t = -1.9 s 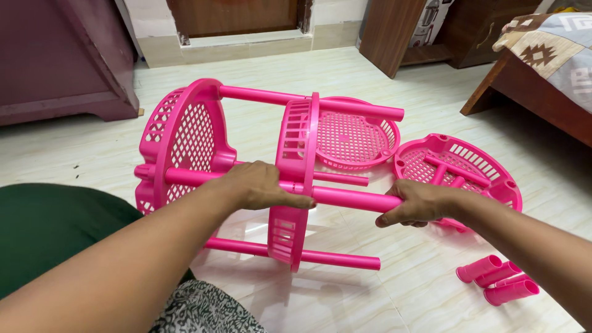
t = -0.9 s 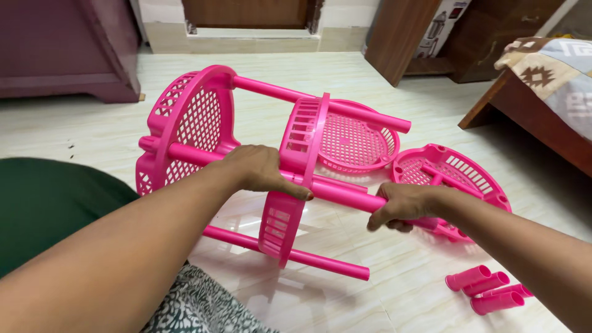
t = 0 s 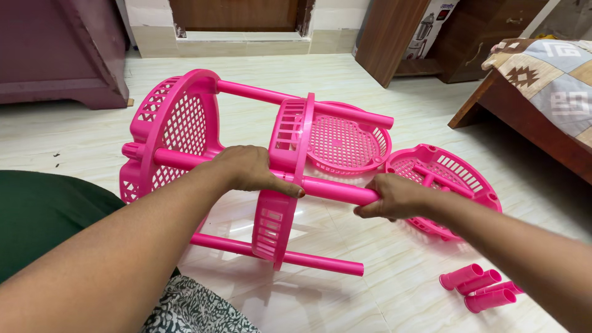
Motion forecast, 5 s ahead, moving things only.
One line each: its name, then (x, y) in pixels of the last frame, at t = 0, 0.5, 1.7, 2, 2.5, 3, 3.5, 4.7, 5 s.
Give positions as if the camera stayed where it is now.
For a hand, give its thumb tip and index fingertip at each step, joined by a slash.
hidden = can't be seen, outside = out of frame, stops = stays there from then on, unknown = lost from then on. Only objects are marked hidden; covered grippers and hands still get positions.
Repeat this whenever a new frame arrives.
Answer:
pink plastic tiered basket rack: (233, 164) (231, 163) (230, 162) (230, 161) (231, 160) (228, 160) (229, 160) (232, 154) (232, 151)
pink plastic tube: (350, 193) (348, 191) (350, 190) (350, 194) (351, 191) (352, 190) (370, 221) (426, 211) (432, 196)
pink plastic tube: (323, 264) (322, 260) (322, 256) (322, 255) (323, 254) (322, 254) (323, 255) (330, 242) (330, 240)
left hand: (299, 200)/(268, 182) (298, 196)/(260, 183) (296, 195)/(258, 185) (295, 194)/(261, 184) (296, 193)/(264, 183) (296, 192)/(259, 183) (296, 189)/(256, 181) (299, 177)/(261, 173) (299, 174)/(261, 172)
right hand: (358, 216)/(369, 212) (365, 208)/(376, 203) (369, 209)/(369, 192) (362, 208)/(364, 194) (364, 213)/(371, 196) (371, 213)/(376, 193) (388, 243)/(373, 229) (427, 228)/(422, 231) (414, 224)/(411, 219)

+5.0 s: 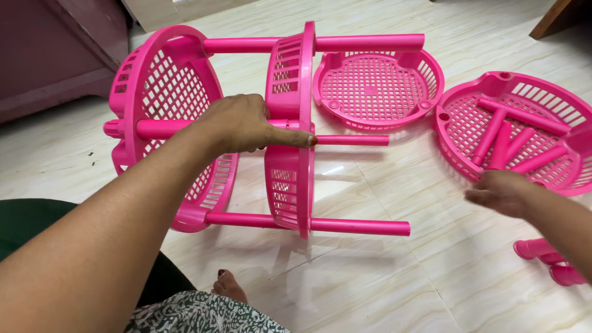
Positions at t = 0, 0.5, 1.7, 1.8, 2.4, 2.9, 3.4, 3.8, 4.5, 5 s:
pink plastic tiered basket rack: (225, 129) (226, 126) (234, 148) (234, 147) (225, 148) (228, 147) (228, 142) (226, 139) (223, 140) (220, 143)
pink plastic tube: (360, 226) (351, 218) (384, 197) (386, 193) (381, 181) (387, 180) (388, 170) (386, 166) (397, 166) (390, 154)
pink plastic tube: (352, 140) (346, 147) (358, 238) (359, 238) (354, 243) (357, 242) (359, 239) (355, 235) (351, 245) (350, 247)
left hand: (311, 148)/(267, 148) (306, 102)/(256, 75) (301, 216)/(268, 187) (300, 214)/(268, 187) (294, 210)/(267, 183) (323, 202)/(275, 177) (323, 198)/(272, 180) (316, 204)/(271, 179) (306, 194)/(260, 106) (303, 181)/(262, 97)
right hand: (473, 181)/(469, 175) (367, 229)/(367, 215) (417, 208)/(423, 214) (419, 205)/(427, 209) (414, 195)/(415, 179) (421, 183)/(431, 198) (417, 179)/(422, 180) (418, 178)/(428, 177) (423, 169)/(429, 183) (424, 157)/(419, 154)

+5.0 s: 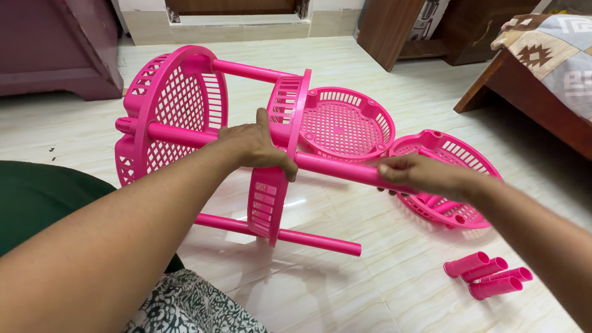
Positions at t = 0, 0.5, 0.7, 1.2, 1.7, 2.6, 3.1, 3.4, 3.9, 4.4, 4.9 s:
pink plastic tiered basket rack: (222, 143) (223, 143) (222, 143) (224, 142) (223, 142) (222, 140) (222, 139) (223, 139) (225, 137) (228, 135) (230, 134)
pink plastic tube: (354, 172) (350, 173) (348, 172) (351, 171) (352, 173) (349, 172) (352, 171) (352, 185) (414, 211) (439, 221) (426, 197)
pink plastic tube: (319, 241) (319, 243) (319, 243) (319, 242) (319, 243) (318, 241) (318, 240) (319, 241) (321, 238) (324, 233) (327, 229)
right hand: (379, 175)/(375, 175) (381, 179)/(383, 185) (373, 184)/(377, 180) (377, 175)/(376, 185) (377, 171)/(374, 178) (374, 186)/(374, 182) (380, 199)/(381, 179) (376, 209)/(380, 193) (418, 224)/(412, 221) (444, 228)/(436, 228) (451, 213)/(440, 209)

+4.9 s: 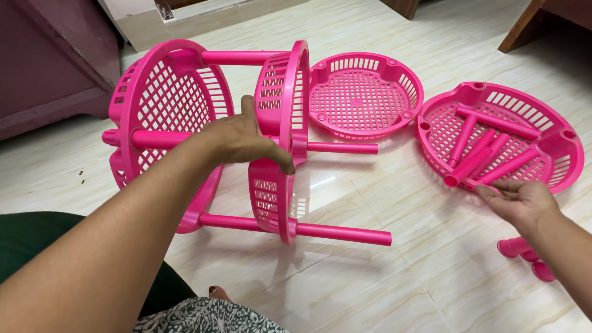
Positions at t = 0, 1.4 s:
left hand: (285, 174)/(242, 100) (243, 228)/(243, 204)
right hand: (504, 185)/(489, 181) (356, 251)/(351, 234)

